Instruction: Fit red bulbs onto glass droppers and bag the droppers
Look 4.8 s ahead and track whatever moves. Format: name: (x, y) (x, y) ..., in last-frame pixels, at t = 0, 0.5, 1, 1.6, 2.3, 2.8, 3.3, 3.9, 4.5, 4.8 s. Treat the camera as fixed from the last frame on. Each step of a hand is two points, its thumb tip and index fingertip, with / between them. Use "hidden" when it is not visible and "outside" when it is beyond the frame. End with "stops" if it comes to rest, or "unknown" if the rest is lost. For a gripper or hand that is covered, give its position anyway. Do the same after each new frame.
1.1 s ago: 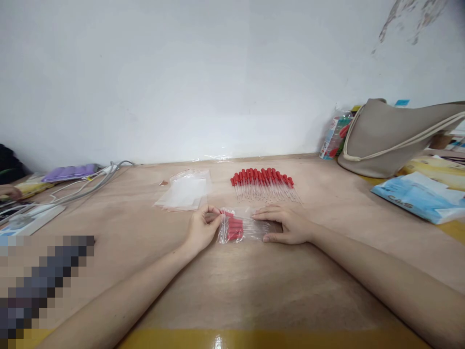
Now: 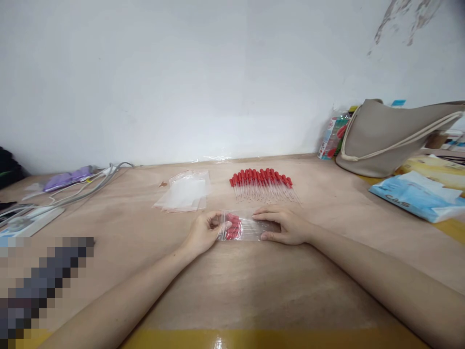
clear zip bag: (243, 227) (242, 237) (234, 248) (220, 218) (214, 191) stops
clear zip bag: hidden hidden hidden hidden (183, 194) (245, 216) (257, 230) (261, 228) stops
left hand: (233, 223)/(236, 218) (225, 221)/(224, 215) (235, 241)/(235, 224) (225, 224)/(228, 210) (185, 195)/(176, 197) (238, 224)/(243, 213) (223, 228)/(229, 221) (232, 244)/(248, 230) (229, 189)/(227, 188) (240, 183)/(232, 176)
right hand: (264, 239)/(252, 219) (269, 235)/(250, 222) (253, 243)/(241, 239) (260, 226)/(252, 225) (260, 226)/(252, 225) (270, 205)/(263, 200) (271, 227)/(260, 224) (260, 243)/(249, 218) (264, 237)/(254, 214) (264, 237)/(254, 214)

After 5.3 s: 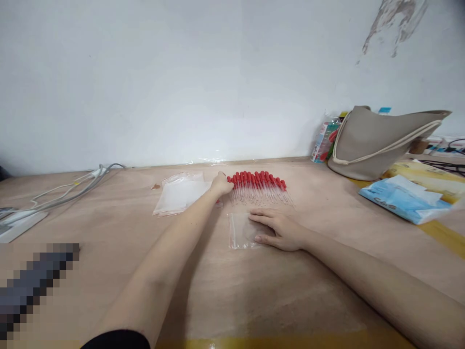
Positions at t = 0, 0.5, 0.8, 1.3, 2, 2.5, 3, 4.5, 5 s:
clear zip bag: (252, 231) (252, 230) (252, 230) (249, 230) (246, 233) (246, 232) (247, 233) (243, 230) (242, 232)
glass dropper with red bulb: (230, 186) (209, 205) (216, 218) (229, 228) (244, 231) stops
glass dropper with red bulb: hidden hidden hidden hidden hidden hidden (234, 183) (228, 234) (235, 237)
left hand: (235, 185)/(226, 177) (210, 199)/(201, 188) (218, 216)/(210, 209) (221, 230)/(225, 217) (231, 231)/(232, 215) (231, 190)/(230, 187) (238, 183)/(232, 178) (219, 236)/(215, 231) (223, 239)/(222, 235)
right hand: (258, 240)/(248, 218) (259, 240)/(249, 218) (258, 240)/(249, 217) (254, 240)/(245, 218) (263, 248)/(249, 219) (262, 248)/(249, 220) (262, 249)/(248, 221) (258, 246)/(246, 220) (258, 245)/(245, 222)

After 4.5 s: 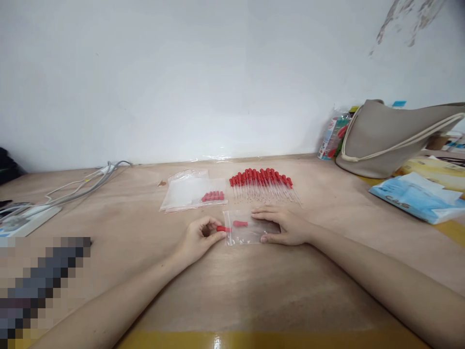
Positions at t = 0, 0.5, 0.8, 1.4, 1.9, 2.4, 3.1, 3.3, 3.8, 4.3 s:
glass dropper with red bulb: (233, 231) (241, 234) (245, 234) (245, 230) (252, 229) stops
glass dropper with red bulb: hidden hidden hidden hidden hidden (237, 184) (225, 178) (208, 202) (209, 207) (229, 224)
left hand: (224, 232)/(220, 227) (229, 235)/(227, 231) (228, 235)/(231, 226) (229, 230)/(227, 231) (232, 226)/(230, 230) (245, 180)/(237, 182) (226, 174)/(225, 172) (208, 199)/(196, 183) (208, 205)/(197, 199) (222, 226)/(218, 223)

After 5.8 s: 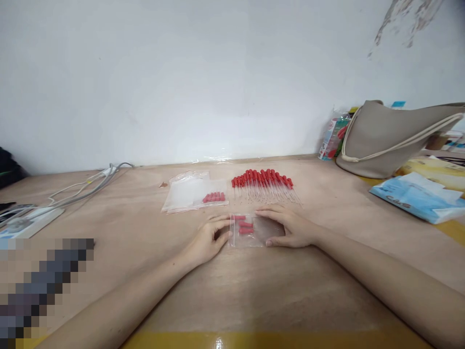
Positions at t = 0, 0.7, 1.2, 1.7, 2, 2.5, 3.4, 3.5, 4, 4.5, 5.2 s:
clear zip bag: (253, 230) (249, 229) (248, 228) (247, 228) (248, 228) (247, 228) (246, 225) stops
glass dropper with red bulb: hidden hidden hidden hidden (240, 185) (211, 196) (210, 222) (211, 224) (230, 229) (244, 231) (249, 228)
left hand: (231, 232)/(238, 222) (224, 232)/(234, 216) (214, 213)/(218, 211) (242, 185)/(236, 184) (238, 187)/(237, 184) (212, 190)/(203, 179) (210, 224)/(205, 221) (213, 226)/(207, 223) (223, 234)/(230, 225) (230, 232)/(234, 228) (241, 183)/(237, 181)
right hand: (269, 247)/(255, 214) (267, 243)/(256, 214) (267, 240)/(256, 219) (266, 241)/(254, 219) (267, 241)/(254, 219) (266, 241)/(255, 218) (263, 239)/(253, 216) stops

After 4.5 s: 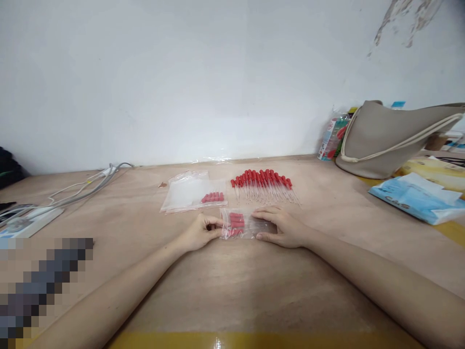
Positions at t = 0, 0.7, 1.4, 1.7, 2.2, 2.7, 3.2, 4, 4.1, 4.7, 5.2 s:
clear zip bag: (245, 224) (245, 223) (245, 224) (245, 224) (245, 225) (244, 224) (244, 223) (244, 225) (244, 225) (241, 226) (241, 233)
glass dropper with red bulb: hidden (238, 185) (216, 188) (198, 213) (209, 222) (211, 229) (228, 232) (239, 232) (239, 232) hidden hidden
left hand: (229, 232)/(233, 228) (240, 184)/(237, 181) (216, 182)/(206, 169) (199, 213)/(187, 200) (211, 224)/(198, 214) (210, 234)/(211, 228) (223, 235)/(221, 224) (227, 227)/(223, 232) (226, 226)/(222, 232) (218, 224)/(213, 217) (236, 234)/(228, 221)

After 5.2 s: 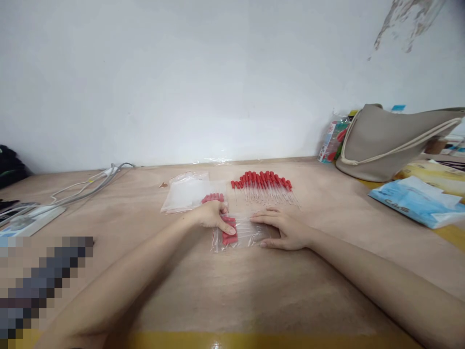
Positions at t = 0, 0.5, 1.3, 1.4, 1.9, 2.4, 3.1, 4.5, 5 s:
clear zip bag: (240, 234) (212, 211) (214, 192) stops
clear zip bag: hidden hidden (183, 193) (183, 194) (242, 230) (254, 241) (250, 232) stops
left hand: (235, 235)/(227, 222) (208, 210)/(205, 202) (187, 197)/(176, 201) (185, 198)/(180, 204) (241, 229)/(243, 231) (226, 241)/(233, 234) (232, 257)/(247, 244) (230, 190)/(232, 185) (219, 187)/(223, 190)
right hand: (264, 248)/(249, 222) (262, 239)/(252, 219) (262, 241)/(252, 219) (262, 241)/(252, 220) (274, 214)/(267, 205) (255, 254)/(245, 235) (260, 248)/(247, 220) stops

